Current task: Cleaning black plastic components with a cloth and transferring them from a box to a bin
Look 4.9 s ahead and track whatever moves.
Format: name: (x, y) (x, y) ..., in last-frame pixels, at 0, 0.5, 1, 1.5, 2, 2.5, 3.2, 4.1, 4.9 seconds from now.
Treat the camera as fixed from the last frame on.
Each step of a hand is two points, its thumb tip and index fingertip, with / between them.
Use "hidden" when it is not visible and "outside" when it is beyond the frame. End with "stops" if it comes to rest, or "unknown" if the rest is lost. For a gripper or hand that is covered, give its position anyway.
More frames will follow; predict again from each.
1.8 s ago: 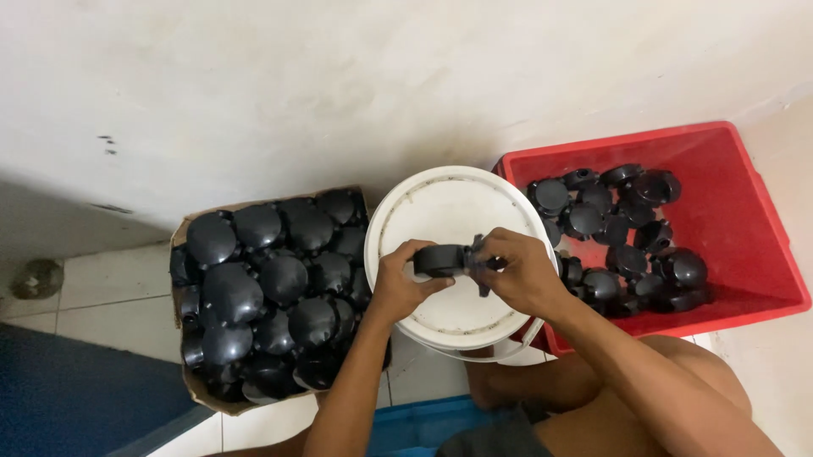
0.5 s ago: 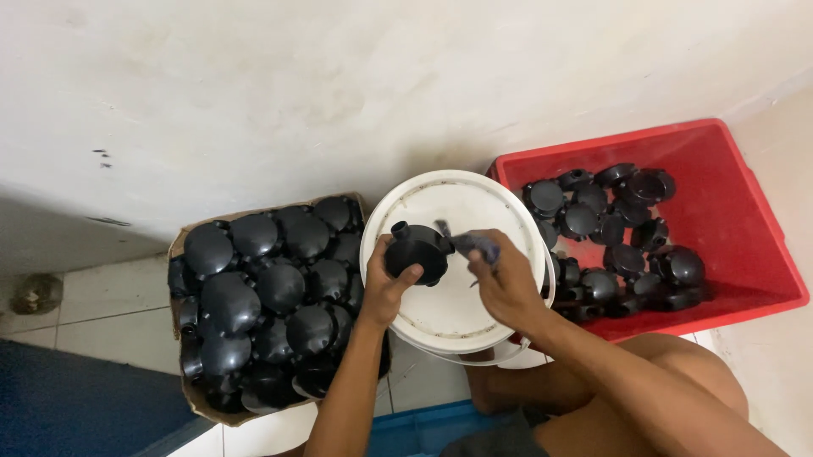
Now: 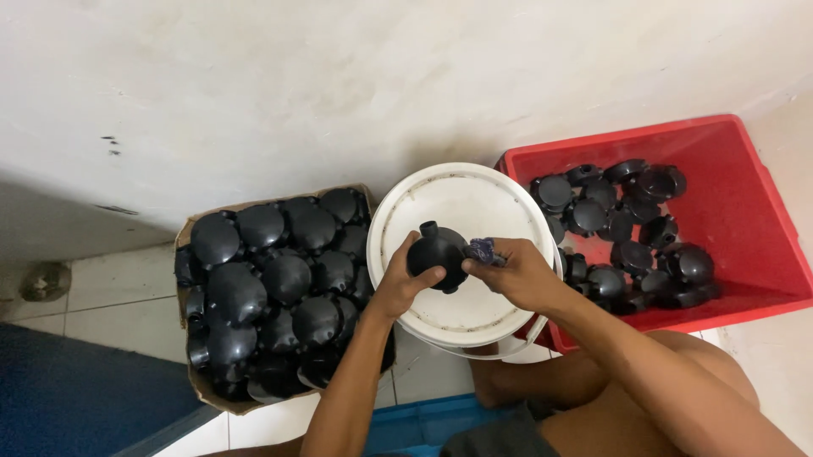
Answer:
round black plastic component: (437, 256) (435, 252) (422, 249) (428, 245) (424, 246) (460, 249) (444, 251) (428, 264) (433, 269)
blue patterned cloth: (483, 253) (482, 251) (458, 248) (472, 248) (481, 257) (510, 238) (455, 261) (437, 254) (440, 248)
left hand: (444, 271)/(435, 251) (440, 268)/(418, 239) (457, 267)/(429, 241) (439, 255)/(415, 237) (433, 249)/(418, 236) (471, 290)/(420, 212) (464, 282)/(440, 218) (404, 243)/(447, 229) (404, 245)/(447, 239)
right hand: (467, 265)/(483, 281) (477, 265)/(471, 239) (451, 276)/(454, 232) (466, 266)/(456, 249) (476, 251)/(462, 263) (484, 238)/(493, 250) (446, 283)/(441, 256) (427, 314)/(416, 270) (434, 281)/(425, 235)

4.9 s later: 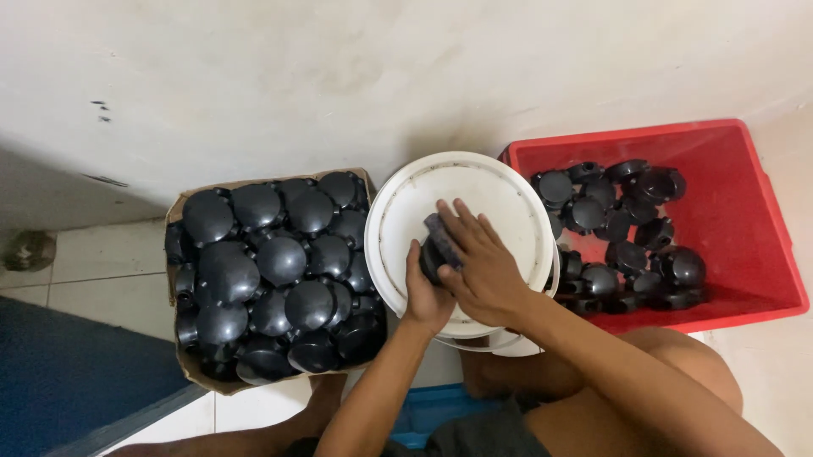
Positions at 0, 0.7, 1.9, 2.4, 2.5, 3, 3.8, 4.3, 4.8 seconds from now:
round black plastic component: (436, 258) (427, 242) (395, 237) (388, 241) (381, 243) (283, 236) (225, 221) (226, 231) (226, 231)
blue patterned cloth: (443, 237) (482, 211) (509, 240) (502, 233) stops
left hand: (407, 232)/(451, 228) (387, 225)/(419, 209) (358, 227)/(386, 210) (423, 264)/(375, 209) (421, 261)/(359, 207) (280, 247)/(253, 230) (214, 227)/(199, 217) (201, 230)/(186, 221) (285, 168)/(287, 179)
right hand: (437, 270)/(430, 223) (495, 212)/(507, 188) (517, 222)/(517, 220) (433, 276)/(420, 219) (411, 255)/(409, 212) (305, 227)/(315, 203) (253, 216)/(253, 205) (271, 218)/(267, 210) (383, 176)/(377, 167)

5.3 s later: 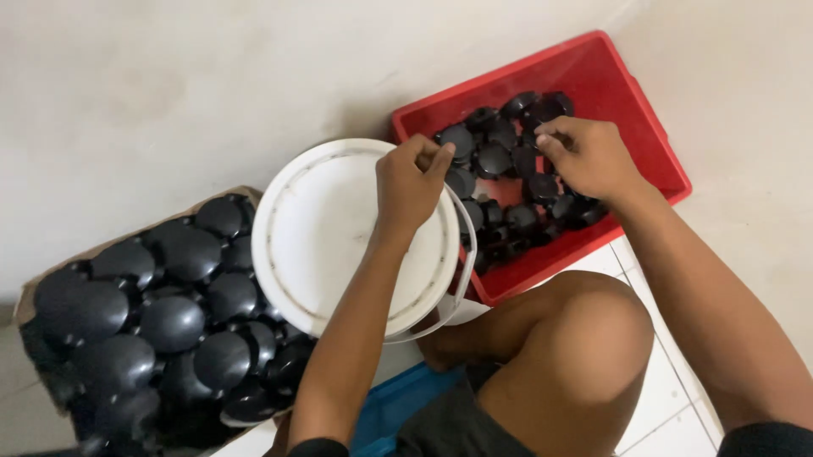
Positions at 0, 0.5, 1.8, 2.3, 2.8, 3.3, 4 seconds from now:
small black plastic component: hidden hidden (529, 178) (526, 182) (484, 184) (430, 162) (430, 162)
left hand: (451, 148)/(441, 161) (523, 209)/(529, 223) (490, 240)/(477, 234) (494, 236)/(479, 235) (487, 239)/(478, 237) (492, 240)/(480, 237) (475, 236)/(456, 239)
right hand: (542, 139)/(538, 132) (553, 206)/(546, 205) (544, 191)/(538, 182) (543, 192)/(542, 185) (535, 195)/(534, 193) (519, 219)/(510, 211) (497, 199)/(493, 187)

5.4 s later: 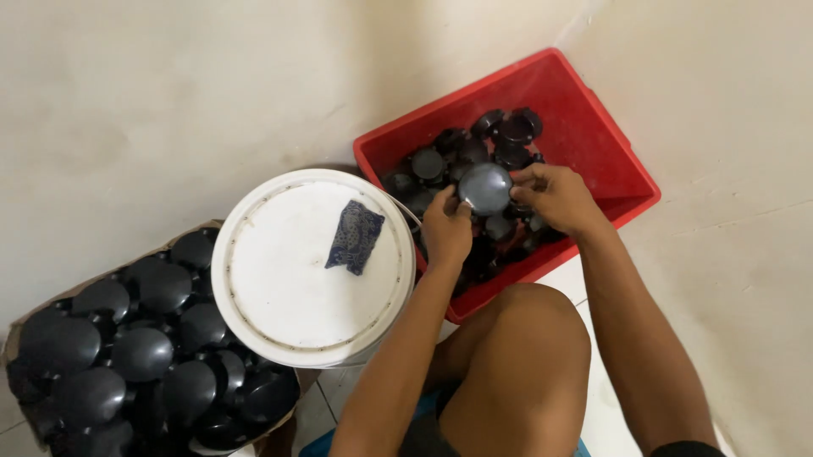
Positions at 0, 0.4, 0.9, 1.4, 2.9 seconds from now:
blue patterned cloth: (356, 236) (356, 236) (356, 236) (345, 242) (278, 260)
round black plastic component: (484, 189) (366, 189) (271, 249) (265, 275) (278, 266)
left hand: (462, 203)/(451, 187) (343, 204)/(334, 186) (266, 277)/(253, 266) (285, 300)/(226, 260) (278, 302)/(232, 254)
right hand: (514, 194)/(511, 180) (402, 192)/(389, 161) (309, 267)/(299, 257) (361, 256)/(336, 239) (272, 287)/(256, 285)

